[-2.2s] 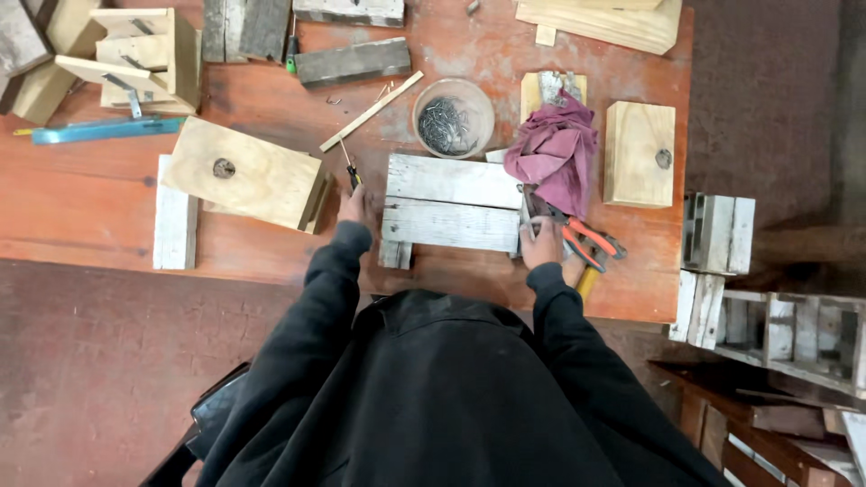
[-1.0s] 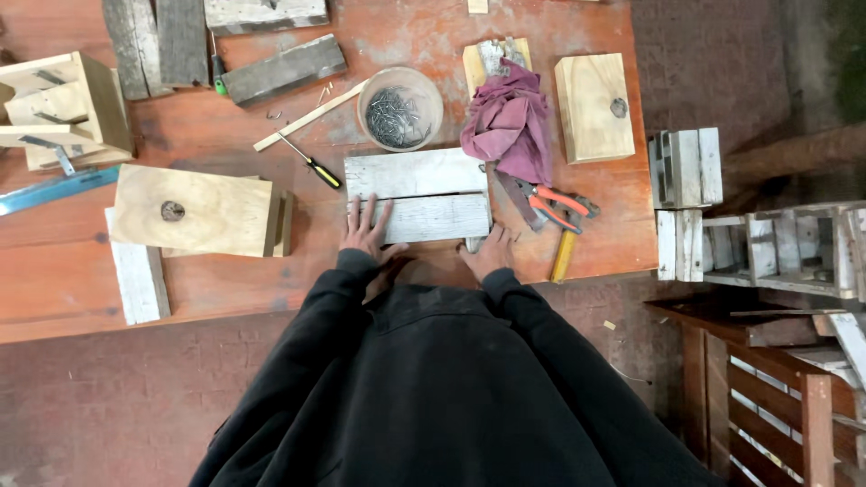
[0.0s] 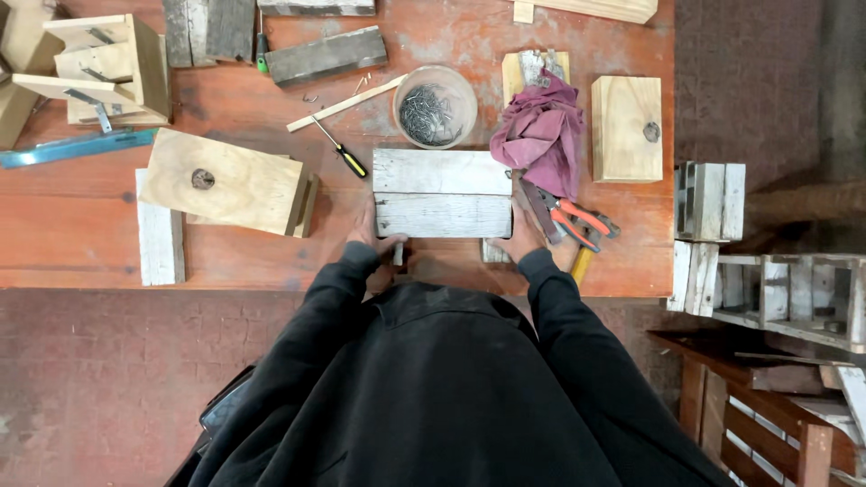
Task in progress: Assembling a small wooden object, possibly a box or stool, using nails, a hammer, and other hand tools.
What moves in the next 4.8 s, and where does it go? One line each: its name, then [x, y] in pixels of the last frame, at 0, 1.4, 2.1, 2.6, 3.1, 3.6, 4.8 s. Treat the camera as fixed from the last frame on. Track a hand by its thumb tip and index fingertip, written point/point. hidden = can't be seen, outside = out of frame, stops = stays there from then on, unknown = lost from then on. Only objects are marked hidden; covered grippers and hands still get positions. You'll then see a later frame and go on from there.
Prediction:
left hand: [409, 236]/[369, 188] [407, 238]/[370, 190] [406, 223]/[369, 192] [406, 221]/[368, 189] [391, 182]/[376, 160] [401, 146]/[399, 146] [384, 148]/[388, 156]
right hand: [485, 236]/[511, 193] [484, 235]/[516, 191] [484, 219]/[514, 195] [485, 218]/[516, 191] [457, 165]/[468, 165] [424, 115]/[425, 106] [422, 102]/[425, 102]

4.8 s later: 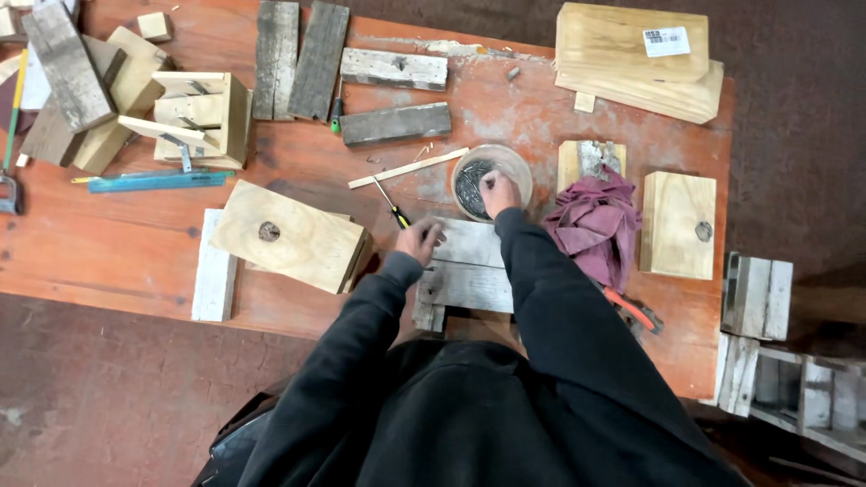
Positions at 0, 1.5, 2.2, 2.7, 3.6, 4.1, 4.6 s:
yellow-handled hammer: hidden [655, 358] [711, 345] [531, 315] [477, 306] [460, 315] [456, 310]
small metal nail: [487, 183] [580, 315] [565, 309] [430, 272] [440, 263] stops
left hand: [443, 225]/[444, 231] [585, 312]/[591, 312] [575, 310]/[576, 307] [432, 274]/[429, 273] [444, 268]/[442, 263] stops
right hand: [481, 181]/[483, 180] [623, 342]/[632, 342] [672, 328]/[696, 320] [513, 307]/[520, 308] [467, 296]/[478, 293] [453, 308]/[465, 291] [453, 305]/[466, 288]

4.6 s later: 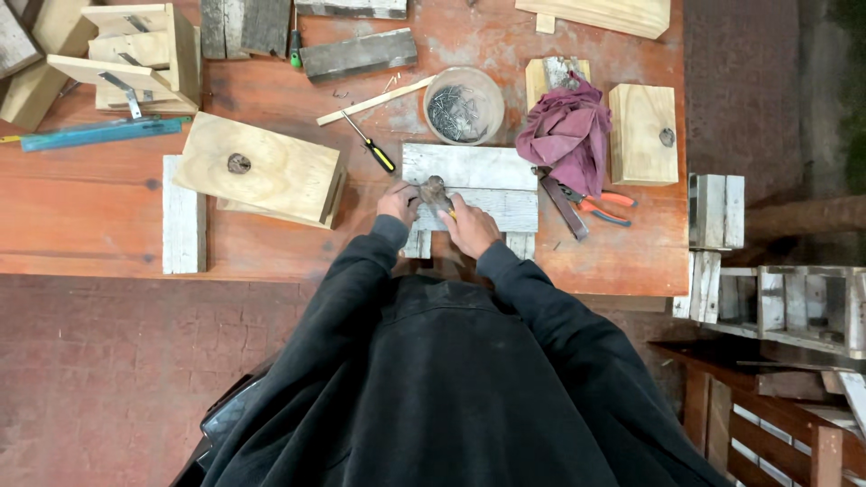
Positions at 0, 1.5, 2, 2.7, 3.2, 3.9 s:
yellow-handled hammer: [447, 210] [447, 212] [464, 218] [445, 199] [423, 207] [446, 208]
left hand: [423, 197]/[419, 197] [421, 196]/[419, 196] [423, 200]/[419, 191] [430, 227]/[406, 178] [425, 227]/[400, 186] [428, 230]/[404, 179]
right hand: [442, 216]/[452, 201] [439, 221]/[448, 205] [449, 221]/[451, 217] [438, 200]/[453, 209] [419, 214]/[433, 205] [438, 217]/[456, 205]

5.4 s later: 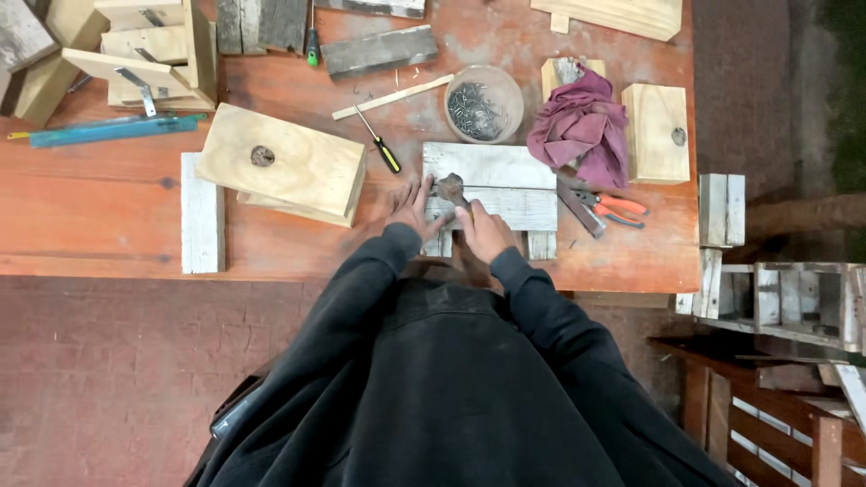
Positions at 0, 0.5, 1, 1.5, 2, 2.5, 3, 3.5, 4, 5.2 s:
yellow-handled hammer: [463, 207] [522, 202] [538, 190] [539, 182] [549, 174] stops
left hand: [452, 216]/[431, 172] [447, 191]/[431, 178] [443, 194]/[426, 180] [479, 121]/[471, 118] [479, 110]/[478, 112] [477, 120]/[473, 112] [479, 111]/[471, 111] [481, 113]/[473, 113] [476, 110]/[471, 110] [492, 107]/[489, 105]
right hand: [455, 214]/[468, 211] [521, 199]/[515, 220] [525, 186]/[528, 201] [525, 182]/[532, 196] [531, 175]/[540, 187] stops

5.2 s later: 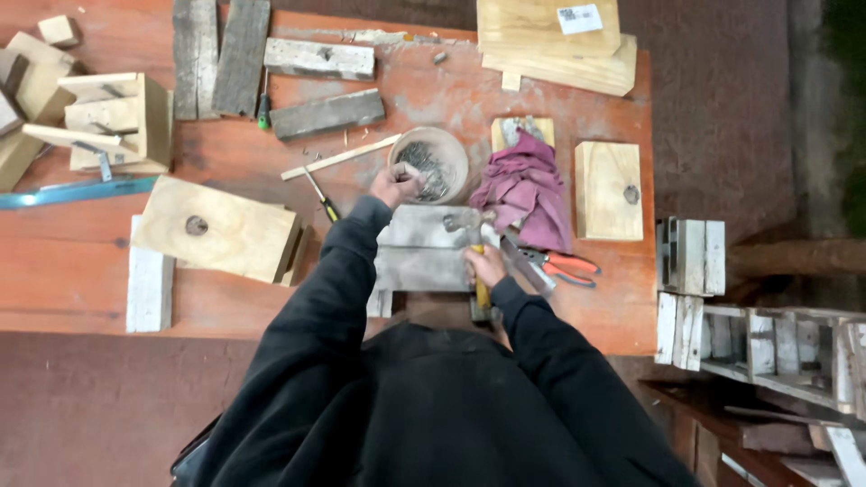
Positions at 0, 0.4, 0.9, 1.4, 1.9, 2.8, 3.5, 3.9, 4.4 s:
yellow-handled hammer: [476, 252] [459, 273] [427, 312] [423, 313] [442, 313] [425, 300] [408, 297] [401, 301] [399, 302]
small metal nail: [413, 174] [383, 237] [370, 274] [372, 280] [373, 276] [381, 275] stops
left hand: [423, 180]/[421, 177] [387, 239]/[387, 229] [373, 278]/[375, 274] [377, 286]/[380, 282] [376, 277]/[373, 272] [384, 277]/[382, 272] stops
right hand: [462, 252]/[466, 264] [445, 275]/[447, 284] [407, 312]/[412, 326] [405, 311]/[411, 326] [425, 313]/[434, 324] [413, 312]/[427, 307] [397, 307]/[412, 299] [389, 310]/[405, 299] [389, 312]/[406, 297]

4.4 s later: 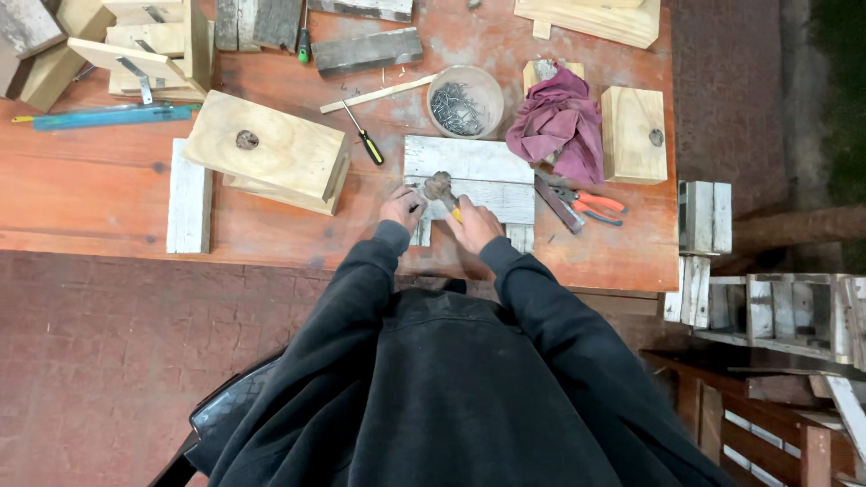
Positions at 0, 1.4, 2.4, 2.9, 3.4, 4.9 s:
left hand: [425, 206]/[421, 205] [427, 218]/[406, 167] [426, 215]/[409, 173] [427, 214]/[408, 173] [426, 223]/[411, 174] [428, 227]/[413, 174]

